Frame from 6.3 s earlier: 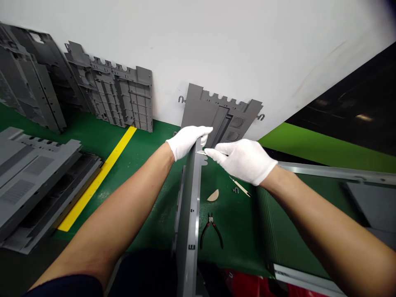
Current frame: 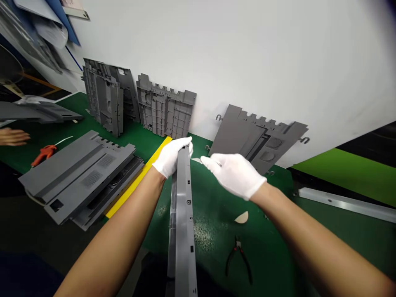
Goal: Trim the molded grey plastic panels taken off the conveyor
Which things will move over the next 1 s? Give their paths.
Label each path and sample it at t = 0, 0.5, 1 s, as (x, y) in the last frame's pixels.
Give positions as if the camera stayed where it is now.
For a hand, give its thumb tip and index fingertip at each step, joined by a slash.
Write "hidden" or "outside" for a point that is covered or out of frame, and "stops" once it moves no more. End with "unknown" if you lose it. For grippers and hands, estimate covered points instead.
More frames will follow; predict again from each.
slim metal utility knife: (207, 163) (200, 156) (201, 157)
right hand: (204, 161)/(216, 177) (194, 154)/(210, 164) (195, 155)/(211, 163)

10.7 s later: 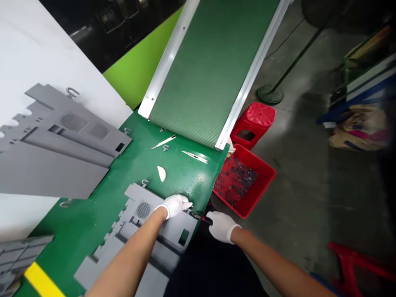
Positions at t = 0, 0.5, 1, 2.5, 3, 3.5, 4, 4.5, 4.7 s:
black and red cutting pliers: (204, 219) (202, 218) (202, 216) (184, 207) (157, 191) stops
left hand: (193, 204)/(184, 209) (194, 204)/(185, 210) (192, 204)/(186, 210) (151, 180)/(147, 189) (148, 180)/(149, 184) stops
right hand: (212, 225)/(209, 224) (204, 222)/(208, 222) (206, 219)/(210, 220) (181, 206)/(189, 217) (152, 193)/(164, 198) stops

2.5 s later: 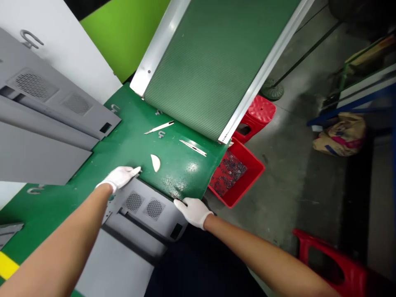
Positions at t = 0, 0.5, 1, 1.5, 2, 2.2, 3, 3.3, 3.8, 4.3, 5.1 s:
grey molded plastic panel: (129, 243) (133, 238) (125, 240) (125, 239) (125, 240) (125, 240) (126, 240) (126, 240) (126, 240) (122, 239) (127, 222)
black and red cutting pliers: (179, 201) (149, 183) (148, 183) (148, 184) (148, 183) (148, 183) (149, 183) (148, 182) (147, 182) (141, 181) (216, 215)
left hand: (142, 170)/(137, 179) (139, 169)/(140, 174) (140, 170)/(141, 174) (141, 170)/(140, 175) (140, 171)/(140, 175) (140, 170)/(140, 175) (140, 171)/(140, 175) (140, 171)/(140, 175) (140, 171)/(140, 175) (137, 169)/(138, 175) (177, 216)/(175, 200)
right hand: (177, 201)/(183, 212) (143, 185)/(157, 190) (142, 184)/(156, 192) (142, 184)/(156, 192) (143, 184)/(156, 192) (143, 184)/(156, 192) (142, 184)/(156, 191) (143, 185)/(158, 189) (140, 183)/(156, 188) (137, 183)/(152, 187) (217, 200)/(213, 216)

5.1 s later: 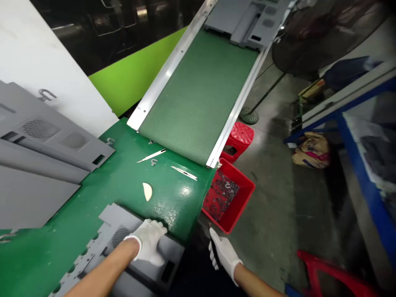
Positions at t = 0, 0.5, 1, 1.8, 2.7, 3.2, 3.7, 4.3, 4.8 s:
grey molded plastic panel: (118, 264) (116, 273) (115, 281) (121, 277) (121, 281) (121, 281) (121, 275) (125, 269) (119, 269)
black and red cutting pliers: (212, 243) (214, 239) (202, 232) (182, 222) (178, 221) (183, 212) (187, 221) (141, 207) (139, 207)
right hand: (212, 226)/(210, 245) (214, 230)/(211, 250) (198, 233)/(205, 241) (179, 225)/(189, 230) (175, 225)/(186, 228) (180, 216)/(192, 221) (186, 220)/(191, 237) (137, 208)/(150, 215) (134, 209)/(148, 218)

